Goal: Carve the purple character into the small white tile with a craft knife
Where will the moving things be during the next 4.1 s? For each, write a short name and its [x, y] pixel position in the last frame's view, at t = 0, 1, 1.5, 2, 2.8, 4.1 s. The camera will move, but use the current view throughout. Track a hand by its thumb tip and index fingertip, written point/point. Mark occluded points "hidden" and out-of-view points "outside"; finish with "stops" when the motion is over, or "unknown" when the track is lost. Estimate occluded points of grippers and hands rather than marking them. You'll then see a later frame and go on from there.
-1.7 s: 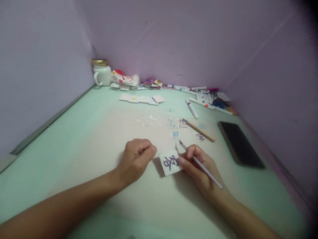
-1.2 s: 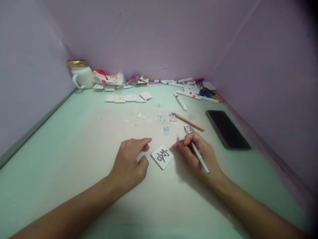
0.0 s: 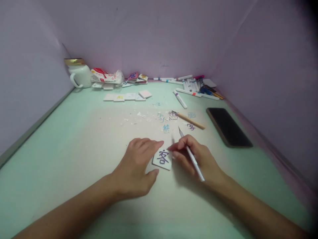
left hand: [155, 166]/[164, 145] [158, 164]/[164, 148] [154, 170]/[161, 151] [145, 169]/[159, 152] [148, 166]/[159, 150] [139, 154]/[152, 146]
right hand: [176, 153]/[180, 150] [171, 167]/[177, 158] [180, 154]/[182, 154] [184, 152]/[183, 155] [187, 157]/[182, 162] [188, 151]/[175, 148]

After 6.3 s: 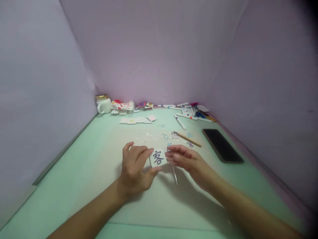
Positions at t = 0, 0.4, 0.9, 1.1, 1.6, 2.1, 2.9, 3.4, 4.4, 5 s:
small white tile with purple character: [158, 158] [158, 164] [161, 169] [161, 169] [158, 168] [159, 168] stops
silver craft knife: [174, 173] [174, 173] [174, 173] [174, 173] [172, 167] [174, 157] [184, 154] [178, 169] [177, 169] [176, 171]
left hand: [158, 165]/[154, 153] [161, 181]/[151, 155] [160, 186]/[153, 162] [165, 189]/[154, 160] [158, 174]/[158, 162] [159, 175]/[159, 163] [160, 175]/[159, 162] [161, 177]/[160, 164] stops
right hand: [173, 154]/[168, 149] [167, 163]/[163, 161] [173, 173]/[169, 171] [172, 170]/[168, 169] [170, 158]/[174, 160] [179, 161]/[179, 164] [191, 159]/[181, 154] [180, 168]/[177, 170] [178, 168]/[177, 170] [177, 170]/[175, 172]

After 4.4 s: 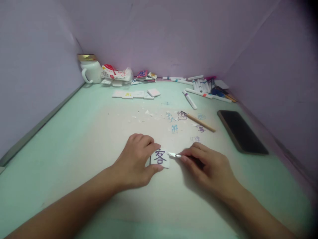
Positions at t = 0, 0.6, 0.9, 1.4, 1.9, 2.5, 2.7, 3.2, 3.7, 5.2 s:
small white tile with purple character: [160, 158] [160, 158] [159, 158] [160, 159] [162, 162] [164, 167] stops
silver craft knife: [181, 157] [180, 159] [177, 158] [182, 152] [224, 152] [207, 152] [203, 151] [199, 152] [200, 152] [201, 150]
left hand: [161, 164]/[161, 150] [161, 164]/[162, 151] [162, 165]/[161, 151] [161, 165]/[162, 151] [161, 168]/[166, 155] [164, 175]/[168, 156] [164, 176]/[167, 157] stops
right hand: [184, 157]/[181, 158] [181, 159]/[178, 161] [179, 159]/[175, 158] [188, 153]/[184, 155] [198, 153]/[193, 140] [187, 155]/[184, 160] [184, 154]/[180, 160] [182, 154]/[180, 164] [182, 154]/[181, 167] [184, 153]/[183, 160]

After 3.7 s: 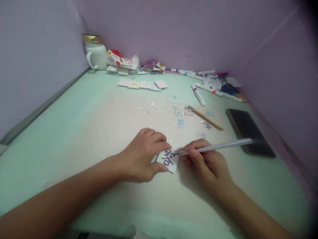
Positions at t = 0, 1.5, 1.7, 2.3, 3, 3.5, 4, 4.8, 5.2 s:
silver craft knife: [213, 147] [213, 144] [213, 145] [214, 147] [214, 148] [216, 154] [218, 167] [216, 167] [215, 165]
left hand: [168, 169]/[171, 152] [168, 169]/[171, 152] [168, 169]/[171, 152] [169, 169]/[171, 152] [168, 170]/[169, 152] [170, 171]/[167, 154] [172, 172]/[167, 156] [177, 177]/[166, 157] [177, 177]/[166, 157]
right hand: [189, 148]/[186, 160] [191, 147]/[188, 154] [190, 147]/[186, 157] [191, 149]/[185, 156] [190, 147]/[189, 160] [189, 148]/[189, 162] [187, 152]/[189, 167] [186, 155]/[190, 166] [184, 153]/[190, 165]

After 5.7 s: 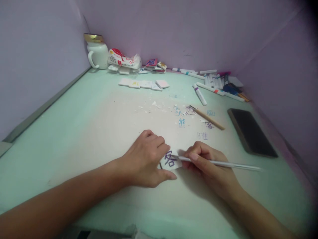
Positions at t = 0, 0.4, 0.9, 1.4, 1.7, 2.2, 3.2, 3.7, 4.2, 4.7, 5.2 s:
small white tile with purple character: [170, 159] [170, 158] [170, 159] [171, 164] [172, 164] [174, 167] [174, 167] [174, 168] [174, 169] [174, 166] [176, 166]
silver craft knife: [217, 163] [226, 162] [208, 143] [199, 158] [188, 160] [188, 164] [189, 163] [188, 161] [189, 163] [194, 155] [194, 165]
left hand: [177, 177]/[167, 155] [177, 178]/[168, 153] [176, 177]/[168, 153] [177, 177]/[165, 157] [176, 181]/[170, 156] [171, 179]/[175, 160] [162, 173]/[178, 161] [162, 173]/[178, 162] [163, 173]/[180, 161] [176, 182]/[178, 156] [166, 173]/[182, 160]
right hand: [188, 154]/[192, 165] [195, 148]/[197, 145] [207, 156]/[210, 151] [205, 160]/[198, 160] [193, 160]/[193, 163] [192, 162]/[196, 169] [195, 161]/[200, 168] [192, 156]/[201, 165] [194, 157]/[197, 163] [197, 153]/[199, 157] [200, 162]/[201, 167]

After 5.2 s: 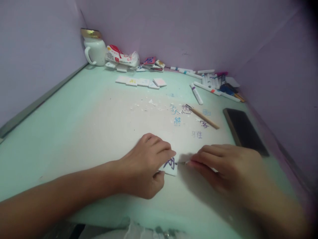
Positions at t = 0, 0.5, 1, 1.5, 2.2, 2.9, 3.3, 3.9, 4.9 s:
silver craft knife: [186, 163] [184, 165] [190, 152] [254, 152] [226, 177] [227, 185] [228, 189] [227, 187] [231, 184]
left hand: [159, 170]/[175, 158] [159, 170]/[176, 160] [172, 177]/[170, 149] [169, 176]/[168, 152] [169, 176]/[167, 155] [171, 178]/[165, 155] stops
right hand: [192, 160]/[194, 165] [190, 161]/[194, 169] [200, 153]/[192, 153] [236, 160]/[218, 143] [192, 166]/[191, 167] [187, 172]/[185, 173] [187, 173]/[185, 176] [187, 173]/[185, 175] [191, 171]/[187, 172]

